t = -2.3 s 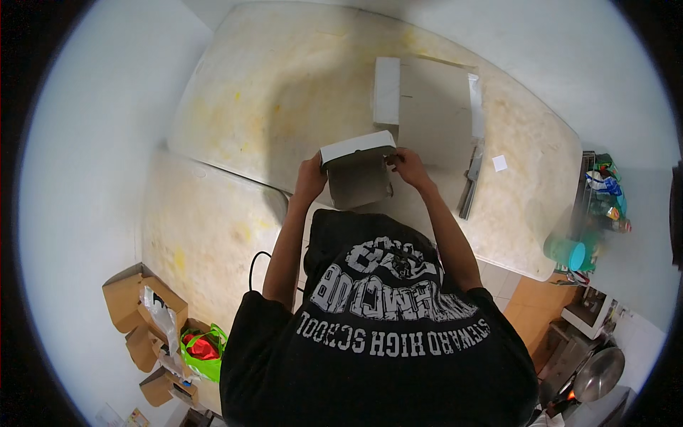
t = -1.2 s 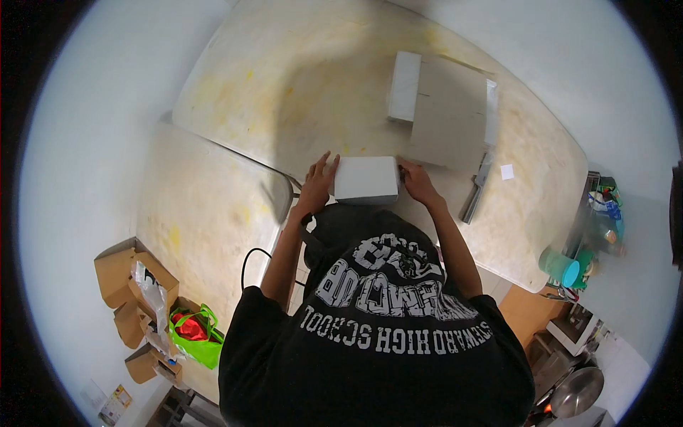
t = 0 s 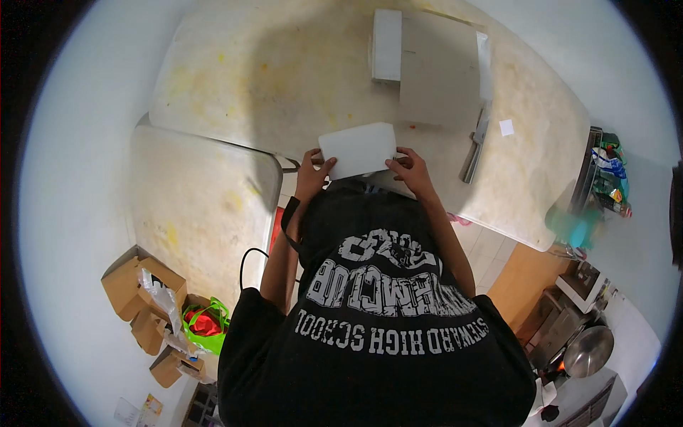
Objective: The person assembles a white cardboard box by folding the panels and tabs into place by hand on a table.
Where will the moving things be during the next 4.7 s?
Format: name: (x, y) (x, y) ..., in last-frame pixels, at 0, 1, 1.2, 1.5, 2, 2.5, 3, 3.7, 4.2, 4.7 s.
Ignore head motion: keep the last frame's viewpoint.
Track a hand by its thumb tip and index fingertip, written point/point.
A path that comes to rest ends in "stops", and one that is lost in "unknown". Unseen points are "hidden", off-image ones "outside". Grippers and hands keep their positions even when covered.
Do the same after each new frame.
white cardboard box with hinged lid: (357, 151) (376, 139) (372, 137) (365, 138) (368, 137) (364, 157) (365, 149) stops
left hand: (336, 158)/(321, 150) (342, 160)/(339, 146) (339, 153)/(338, 142) (347, 160)/(332, 144) (358, 152)/(347, 113) (368, 144)/(372, 115) (380, 127)/(383, 123) stops
right hand: (386, 160)/(395, 148) (416, 134)/(407, 139) (413, 133)/(404, 135) (386, 153)/(398, 137) (380, 151)/(395, 126) (385, 154)/(391, 123) (393, 134)/(390, 130) (389, 145)/(392, 131) stops

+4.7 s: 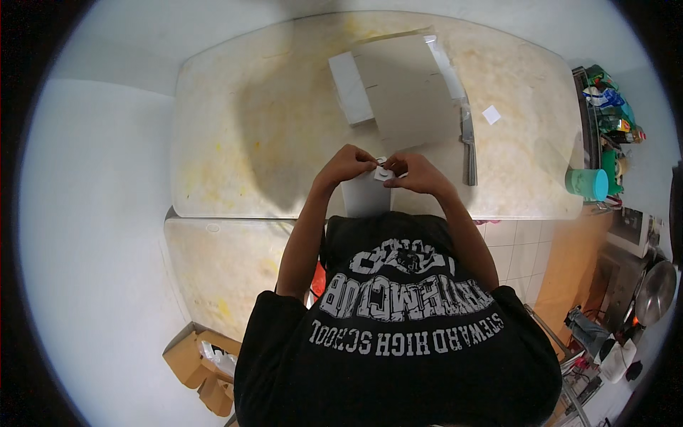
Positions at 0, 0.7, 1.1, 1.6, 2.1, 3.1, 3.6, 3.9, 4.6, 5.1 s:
white cardboard box with hinged lid: (367, 189) (365, 191) (367, 188) (363, 187) (360, 187) (369, 153) (372, 176) (362, 168) (372, 187) (370, 185)
left hand: (372, 165)/(374, 163) (376, 172)/(375, 171) (373, 167)/(372, 164) (372, 168)/(372, 168) (369, 171)/(367, 172) (378, 161)/(381, 161) (383, 168)/(386, 170) (384, 170)/(385, 171) (387, 194)/(391, 188) (386, 199)/(393, 191)
right hand: (386, 183)/(388, 165) (386, 192)/(385, 173) (388, 185)/(387, 166) (384, 187)/(383, 169) (383, 190)/(379, 171) (399, 178)/(388, 155) (404, 190)/(390, 165) (407, 183)/(394, 167) (404, 210)/(394, 191) (404, 211)/(392, 191)

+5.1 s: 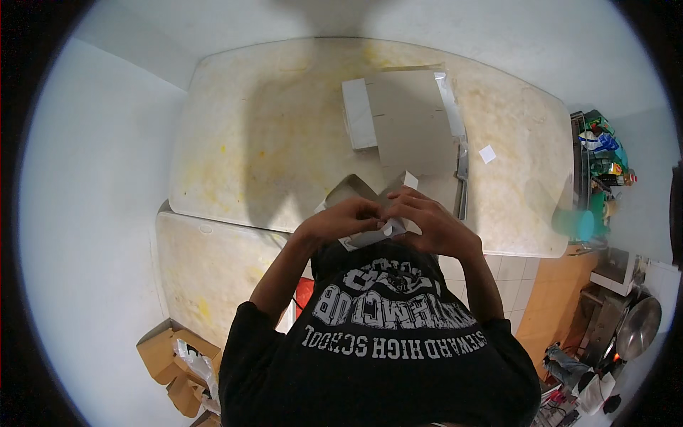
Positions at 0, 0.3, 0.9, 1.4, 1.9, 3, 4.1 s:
white cardboard box with hinged lid: (368, 209) (360, 211) (365, 217) (349, 217) (342, 201) (347, 207) (335, 209)
left hand: (380, 224)/(388, 218) (377, 192)/(380, 188) (375, 189)/(384, 184) (379, 191)/(388, 184) (374, 185)/(373, 180) (379, 169)/(380, 160) (385, 178)/(379, 169)
right hand: (397, 237)/(388, 218) (388, 207)/(388, 185) (392, 193)/(388, 185) (386, 196)/(391, 190) (386, 181)/(388, 177) (389, 171)/(389, 164) (393, 167)/(389, 156)

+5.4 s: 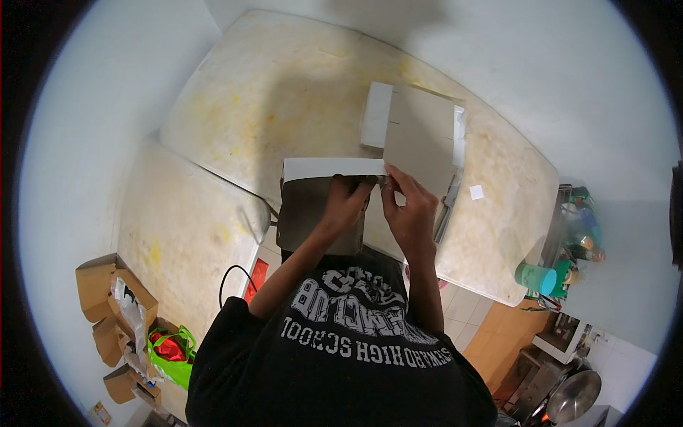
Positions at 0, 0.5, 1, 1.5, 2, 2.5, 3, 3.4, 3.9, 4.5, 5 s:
white cardboard box with hinged lid: (329, 203) (335, 205) (362, 195) (373, 191) (359, 184) (350, 187) (354, 187) (355, 185) (361, 180) stops
left hand: (371, 176)/(373, 178) (386, 199)/(387, 197) (398, 217)/(402, 209) (387, 213)/(385, 209) (344, 222)/(348, 216) (336, 213)/(335, 215) (350, 221)/(344, 214) (346, 220)/(342, 213) (352, 218)/(348, 212) (353, 214)/(345, 209) (355, 213)/(348, 208)
right hand: (387, 180)/(389, 165) (395, 201)/(396, 179) (409, 219)/(406, 197) (407, 214)/(408, 209) (368, 225)/(368, 221) (361, 227)/(362, 223) (360, 233)/(361, 226) (365, 228)/(364, 222) (363, 217)/(363, 213) (361, 214)/(362, 209) (363, 211)/(361, 206)

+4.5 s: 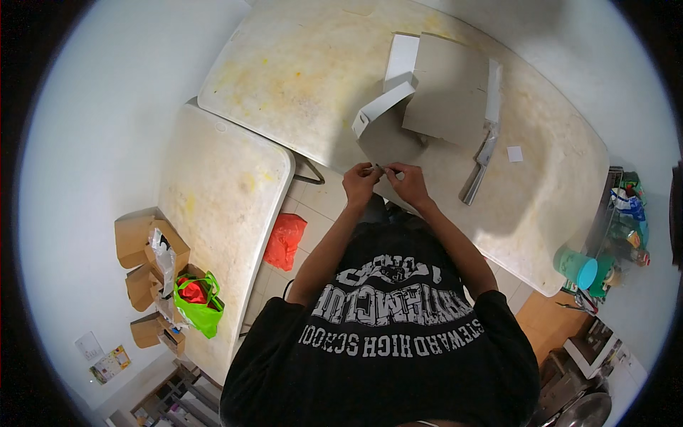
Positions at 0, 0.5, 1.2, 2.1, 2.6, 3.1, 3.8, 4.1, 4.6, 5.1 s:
white cardboard box with hinged lid: (388, 128) (389, 129) (387, 130) (382, 134) (378, 135) (377, 133) (373, 133) (371, 133) (365, 135) (364, 133)
left hand: (378, 168)/(372, 163) (380, 167)/(374, 162) (380, 166)/(377, 163) (379, 167)/(380, 174) (370, 161)/(365, 167) (364, 162)/(360, 167) (359, 161)/(353, 163) (356, 165)/(349, 167) (345, 161)/(338, 166) (346, 161)/(339, 162)
right hand: (386, 168)/(388, 163) (388, 165)/(387, 160) (386, 165)/(383, 163) (392, 165)/(388, 158) (394, 178)/(389, 166) (392, 176)/(385, 166) (388, 176)/(377, 167) (387, 177)/(377, 167) (397, 164)/(395, 152) (399, 152)/(405, 152)

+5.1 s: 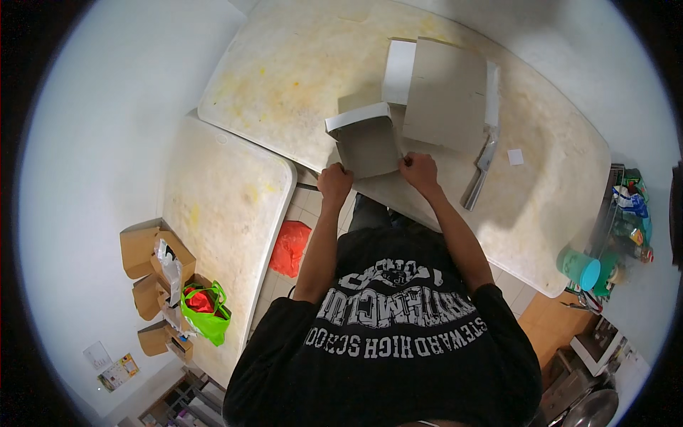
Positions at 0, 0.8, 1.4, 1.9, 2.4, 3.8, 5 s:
white cardboard box with hinged lid: (365, 141) (370, 140) (361, 140) (355, 127) (365, 128) (368, 156) (347, 173)
left hand: (347, 169)/(341, 170) (351, 164)/(343, 158) (386, 168)/(383, 157) (369, 155)/(373, 143) (376, 158)/(378, 150) (337, 147)/(335, 137) (330, 155)/(326, 142)
right hand: (400, 159)/(406, 159) (406, 159)/(409, 159) (397, 166)/(392, 161) (381, 159)/(383, 139) (389, 169)/(391, 150) (386, 183)/(392, 162) (383, 156)/(385, 143)

